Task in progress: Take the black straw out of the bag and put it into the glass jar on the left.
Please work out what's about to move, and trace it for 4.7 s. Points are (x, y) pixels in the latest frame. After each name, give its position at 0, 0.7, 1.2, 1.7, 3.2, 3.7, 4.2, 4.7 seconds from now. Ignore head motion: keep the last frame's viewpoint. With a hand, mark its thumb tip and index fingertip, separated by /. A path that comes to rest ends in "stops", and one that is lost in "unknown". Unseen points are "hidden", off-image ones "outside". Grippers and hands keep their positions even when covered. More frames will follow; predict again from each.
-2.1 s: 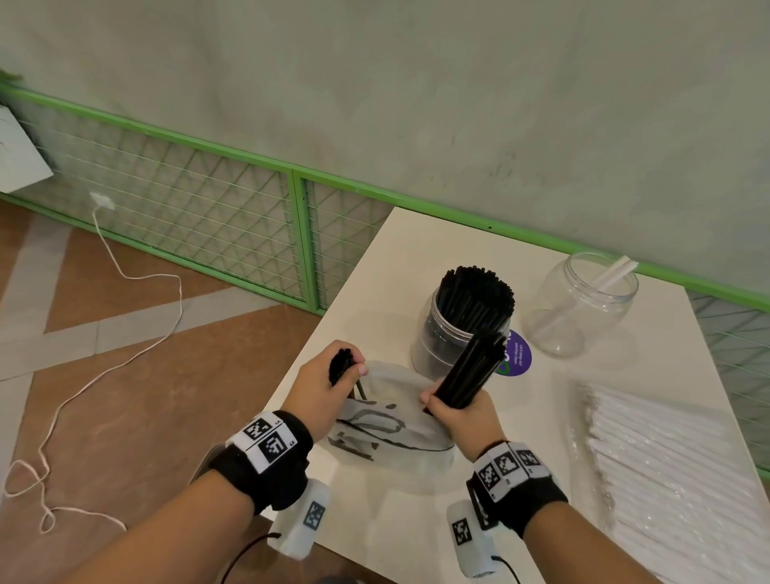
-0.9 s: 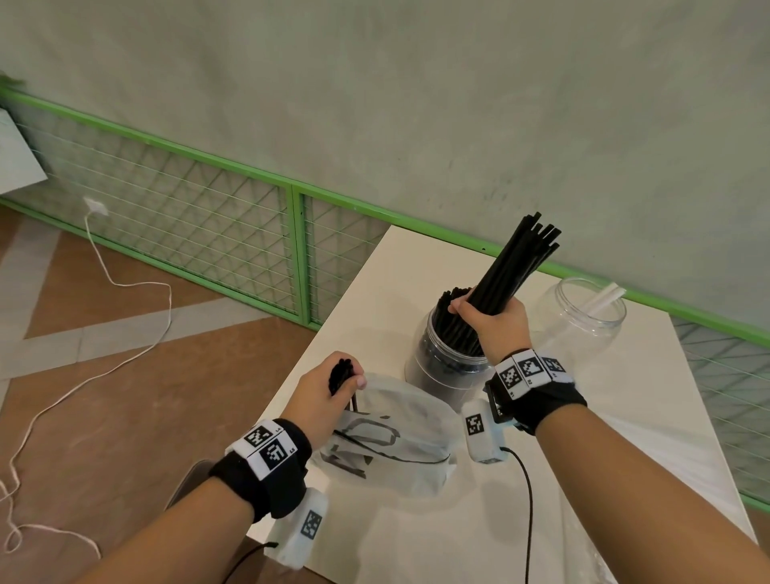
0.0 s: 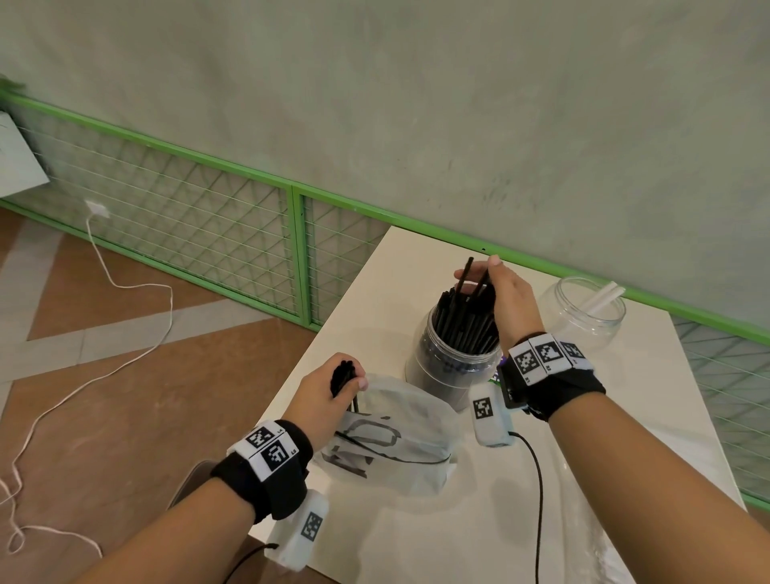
bunch of black straws: (343, 379) (344, 377) (342, 376) (341, 376) (340, 375) (339, 374) (330, 400) (360, 394)
translucent bag with black print: (395, 436) (393, 434) (392, 433) (394, 434) (396, 431) (395, 430) (389, 437) (380, 456)
left hand: (358, 377)/(362, 381) (360, 376)/(363, 378) (359, 374)/(361, 376) (358, 375)/(360, 378) (357, 374)/(360, 378) (355, 374)/(359, 377) (353, 408)/(345, 403) (372, 417)/(376, 390)
right hand: (492, 255)/(464, 269) (464, 308)/(501, 245) (442, 307)/(438, 284) (453, 311)/(442, 293) (432, 321)/(438, 283) (436, 310)/(440, 287) (398, 369)/(404, 337) (333, 409)/(335, 373)

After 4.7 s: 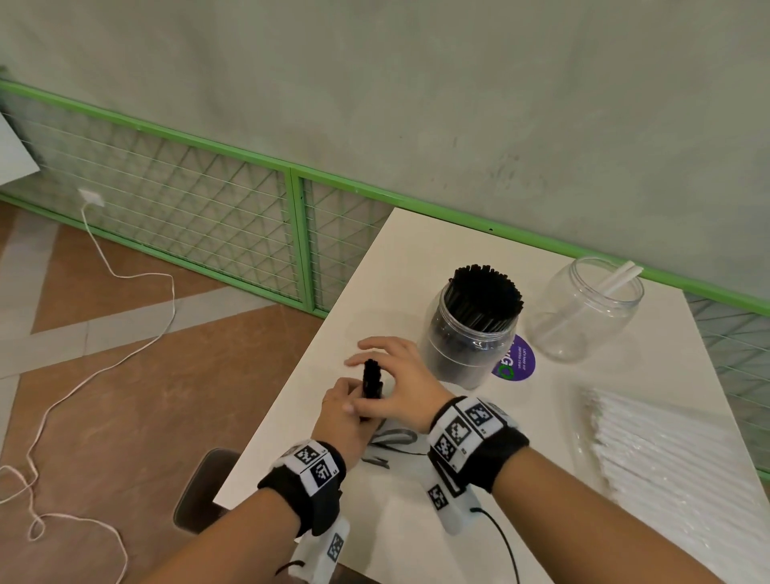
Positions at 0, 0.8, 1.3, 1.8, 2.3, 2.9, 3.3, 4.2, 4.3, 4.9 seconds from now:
bunch of black straws: (372, 385) (445, 392) (532, 267) (523, 237) (540, 252) (500, 304) hidden hidden hidden hidden
translucent bag with black print: (395, 448) (402, 440) (416, 434) (416, 433) (414, 432) (413, 433) (412, 433) (412, 430) (411, 429) (410, 422)
left hand: (384, 408)/(388, 381) (387, 450)/(366, 392) (385, 448)/(369, 391) (383, 445)/(368, 392) (382, 447)/(363, 396) (382, 449)/(363, 397) (380, 448)/(365, 397) (383, 446)/(364, 396) (384, 444)/(364, 392) (382, 427)/(365, 379)
right hand: (345, 402)/(345, 365) (418, 407)/(421, 414) (492, 264)/(495, 267) (489, 235)/(490, 241) (504, 250)/(504, 256) (515, 238)/(514, 230) (474, 291)/(464, 277) (451, 293)/(473, 269) (449, 295)/(466, 269) (447, 291)/(461, 265)

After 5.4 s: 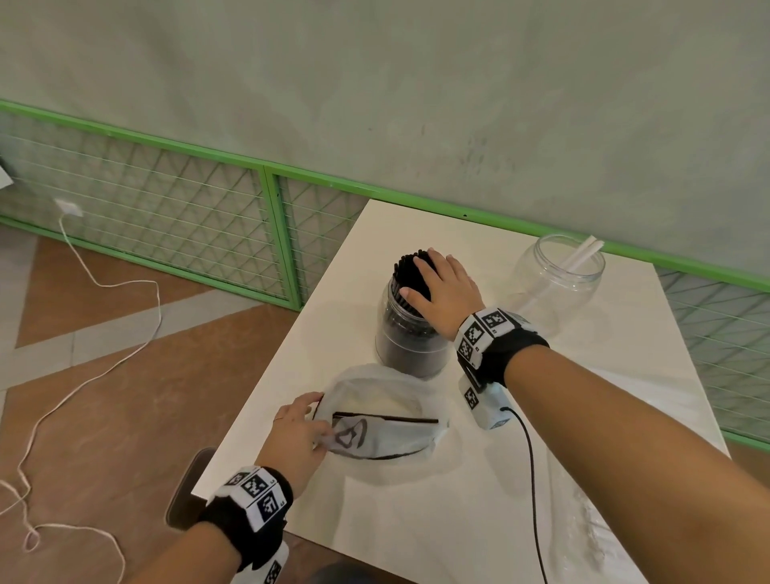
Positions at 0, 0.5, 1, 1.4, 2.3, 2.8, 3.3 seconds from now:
few black straws: (385, 418) (385, 418) (385, 418) (389, 463) (435, 362) (467, 238) hidden
translucent bag with black print: (383, 418) (384, 462) (391, 461) (389, 458) (402, 437) stops
left hand: (325, 449)/(335, 448) (342, 437)/(336, 446) (338, 457)/(370, 439) (356, 480)/(364, 438) (358, 466)/(365, 414) (328, 451)/(325, 405) unknown
right hand: (405, 287)/(417, 257) (387, 376)/(376, 375) (398, 457)/(396, 439) (397, 464)/(375, 456) (420, 359)/(411, 369) (447, 238)/(441, 249) unknown

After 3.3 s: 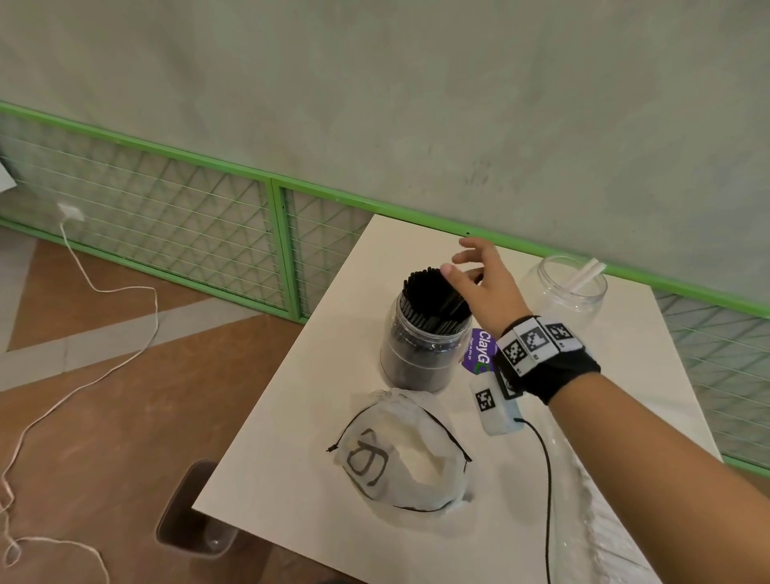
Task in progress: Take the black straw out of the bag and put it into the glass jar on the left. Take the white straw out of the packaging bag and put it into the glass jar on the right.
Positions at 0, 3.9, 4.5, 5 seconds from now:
clear zip bag of white straws: (626, 506) hidden (607, 395) (533, 384)

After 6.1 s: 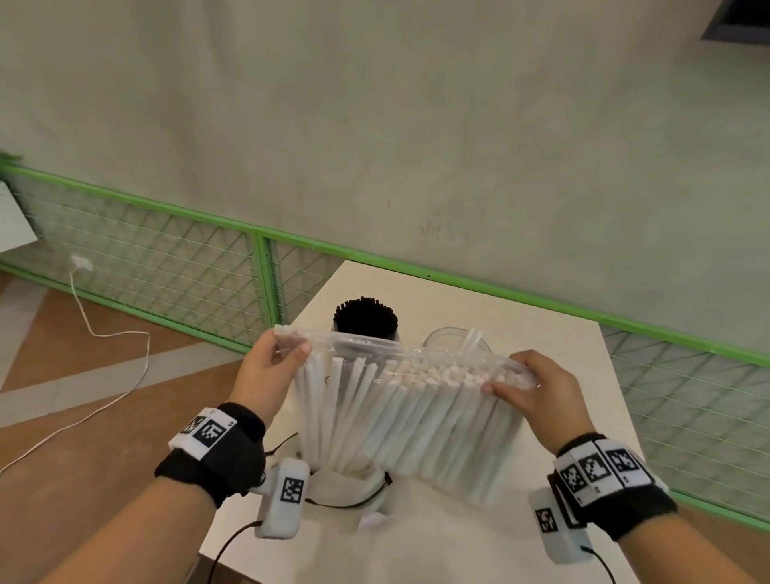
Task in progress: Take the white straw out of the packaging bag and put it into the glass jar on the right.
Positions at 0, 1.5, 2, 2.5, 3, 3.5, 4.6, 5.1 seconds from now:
clear zip bag of white straws: (403, 415) (385, 429) (402, 425) (412, 433) (414, 436) (411, 437) (411, 423) (440, 411)
left hand: (307, 346)/(305, 341) (301, 335)/(301, 341) (322, 326)/(323, 317) (397, 349)/(399, 349) (398, 344)/(406, 350) (383, 358)/(399, 333) (359, 346)/(376, 334) (429, 354)/(428, 346)
right hand: (482, 390)/(501, 373) (385, 338)/(382, 344) (432, 346)/(425, 347) (423, 356)/(418, 355) (436, 358)/(429, 351) (403, 355)/(401, 355) (539, 371)/(535, 364) (544, 333)/(542, 321)

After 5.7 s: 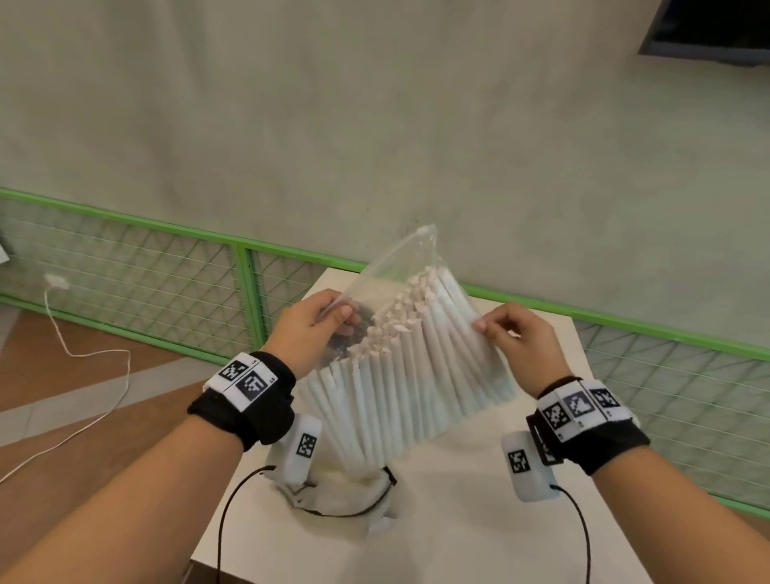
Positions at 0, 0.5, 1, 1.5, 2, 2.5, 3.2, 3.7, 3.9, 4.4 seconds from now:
clear zip bag of white straws: (403, 367) (407, 373) (394, 363) (384, 341) (386, 392) (385, 399) (374, 396) (373, 397) (364, 397) (346, 398)
left hand: (348, 307)/(360, 312) (332, 350)/(345, 350) (316, 331)/(334, 327) (330, 277)/(340, 268) (365, 341)/(378, 333) (371, 373)/(369, 350) (354, 379)/(345, 390) (351, 399)/(359, 331) (348, 386)/(352, 346) (337, 385)/(338, 349)
right hand: (476, 324)/(482, 329) (490, 298)/(490, 308) (485, 281)/(481, 290) (514, 316)/(509, 320) (484, 357)/(492, 322) (446, 363)/(436, 366) (415, 410)/(423, 359) (385, 405)/(417, 361) (373, 406)/(407, 359) (353, 409)/(382, 362)

